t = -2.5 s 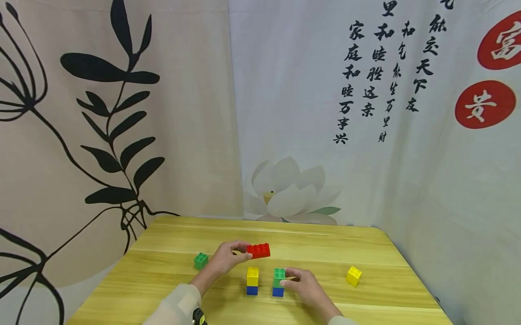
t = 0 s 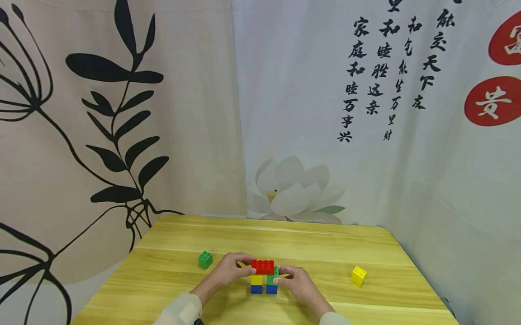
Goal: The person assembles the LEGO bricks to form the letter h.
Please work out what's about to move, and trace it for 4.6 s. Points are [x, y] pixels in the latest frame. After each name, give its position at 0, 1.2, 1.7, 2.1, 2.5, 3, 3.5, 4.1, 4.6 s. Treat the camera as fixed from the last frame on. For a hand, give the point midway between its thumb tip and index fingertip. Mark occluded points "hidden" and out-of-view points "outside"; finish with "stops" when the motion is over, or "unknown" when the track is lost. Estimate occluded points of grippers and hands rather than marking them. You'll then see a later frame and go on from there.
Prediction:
right hand: [268, 274] [270, 272] [265, 266] [263, 265] [263, 264] [263, 265] [263, 267] [264, 266] [269, 267]

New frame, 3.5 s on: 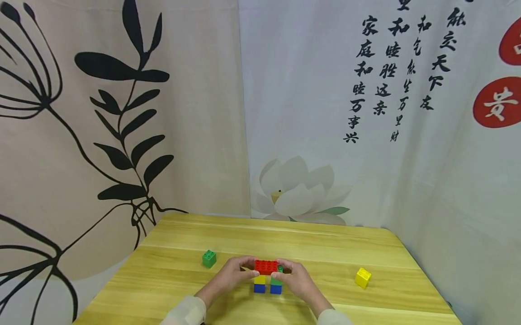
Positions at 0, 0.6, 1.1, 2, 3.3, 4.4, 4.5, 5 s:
long red brick: [266, 267] [267, 267] [272, 268] [281, 269] stops
green and blue brick stack: [276, 283] [276, 283] [282, 284] [291, 285] stops
yellow and blue brick stack: [260, 283] [260, 283] [265, 285] [274, 286] stops
left hand: [256, 267] [256, 267] [262, 267] [271, 270] stops
right hand: [268, 267] [268, 266] [273, 267] [282, 268] [284, 269] [289, 272] stops

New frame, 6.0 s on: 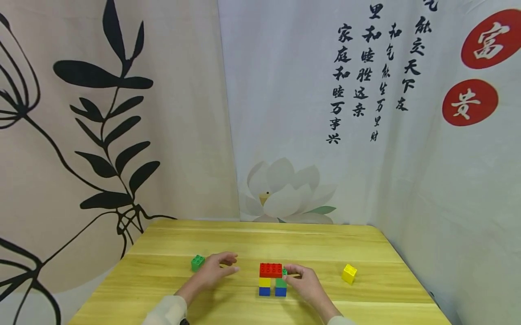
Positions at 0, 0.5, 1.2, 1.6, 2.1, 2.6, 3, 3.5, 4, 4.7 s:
small green brick: [197, 263] [197, 263] [197, 263] [197, 263] [197, 263] [199, 263] [199, 264] [198, 263] [203, 259] [214, 253]
left hand: [235, 261] [223, 256] [200, 243] [188, 245] [186, 250] [192, 257] [194, 262] [192, 261] [197, 256] [208, 250]

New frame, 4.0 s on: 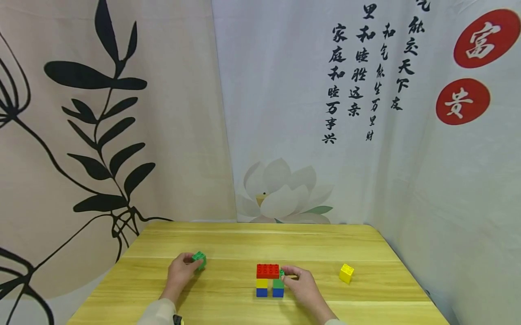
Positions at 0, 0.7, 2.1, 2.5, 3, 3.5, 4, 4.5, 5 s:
small green brick: [199, 261] [210, 255] [234, 250] [240, 250] [245, 250] [251, 251] [257, 253] [260, 257] [263, 260]
left hand: [193, 258] [204, 252] [229, 246] [235, 246] [240, 247] [246, 248] [252, 250] [255, 254] [257, 256]

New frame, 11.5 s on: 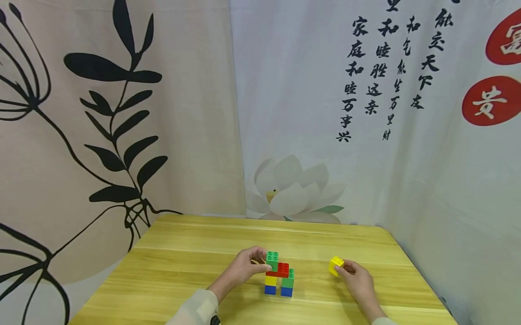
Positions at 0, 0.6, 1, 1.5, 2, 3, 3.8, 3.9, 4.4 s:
small yellow brick: [336, 265] [320, 259] [311, 255] [300, 252] [289, 247] [273, 249] stops
right hand: [334, 264] [318, 257] [309, 253] [297, 250] [285, 245] [269, 246] stops

